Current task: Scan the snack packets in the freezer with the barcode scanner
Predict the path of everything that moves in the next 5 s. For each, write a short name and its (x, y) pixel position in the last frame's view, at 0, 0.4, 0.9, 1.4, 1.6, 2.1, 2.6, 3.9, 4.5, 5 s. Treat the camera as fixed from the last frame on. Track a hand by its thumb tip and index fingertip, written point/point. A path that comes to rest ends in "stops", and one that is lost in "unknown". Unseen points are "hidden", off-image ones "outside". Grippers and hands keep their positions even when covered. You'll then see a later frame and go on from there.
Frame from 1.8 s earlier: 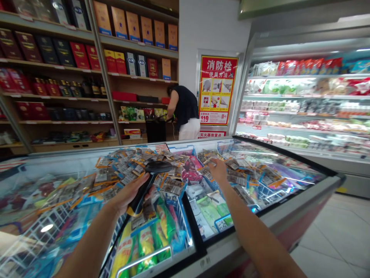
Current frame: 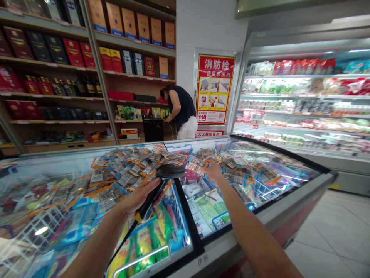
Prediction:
black and yellow barcode scanner: (160, 184) (159, 186) (161, 185) (163, 184) (163, 184) (149, 183) (133, 179) (155, 183) (157, 183) (158, 181)
clear snack packet with blue trim: (196, 165) (196, 166) (196, 168) (198, 165) (200, 166) (221, 160) hidden hidden hidden hidden
clear packet of brown snacks: (132, 214) (132, 214) (132, 214) (132, 214) (132, 214) (132, 214) (135, 210) (189, 169) (197, 164) (196, 166)
left hand: (162, 180)/(163, 190) (162, 182)/(160, 193) (162, 182)/(160, 196) (165, 180)/(166, 189) (165, 180)/(165, 190) (154, 178)/(152, 193) (136, 172)/(139, 184) (158, 177)/(159, 192) (159, 178)/(160, 191) (159, 177)/(161, 188)
right hand: (202, 168)/(204, 164) (203, 169)/(204, 163) (203, 170)/(204, 164) (203, 167)/(205, 161) (206, 166)/(209, 161) (221, 162)/(223, 156) (140, 220)/(143, 192) (198, 164)/(198, 164) (205, 164)/(201, 165) (204, 165)/(200, 165)

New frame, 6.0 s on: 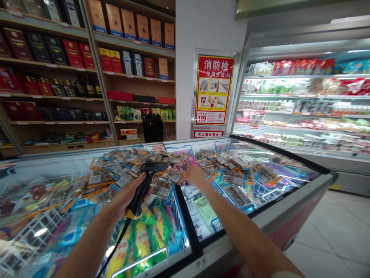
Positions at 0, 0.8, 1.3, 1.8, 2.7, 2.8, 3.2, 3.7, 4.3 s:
black and yellow barcode scanner: (146, 181) (157, 184) (155, 182) (153, 183) (150, 182) (149, 181) (137, 181) (140, 182) (159, 185)
clear snack packet with orange trim: (176, 175) (192, 168) (198, 165) hidden hidden hidden hidden hidden hidden
clear snack packet with barcode label: (162, 188) (162, 188) (162, 188) (162, 188) (162, 188) (162, 188) (162, 188) (175, 176) (192, 170)
left hand: (147, 175)/(150, 184) (159, 180)/(160, 191) (156, 178)/(157, 190) (155, 177)/(156, 189) (151, 177)/(153, 189) (150, 176)/(152, 188) (139, 174)/(141, 186) (144, 176)/(146, 188) (160, 181)/(161, 193)
right hand: (182, 170)/(187, 172) (196, 167)/(196, 165) (203, 161)/(204, 159) unknown

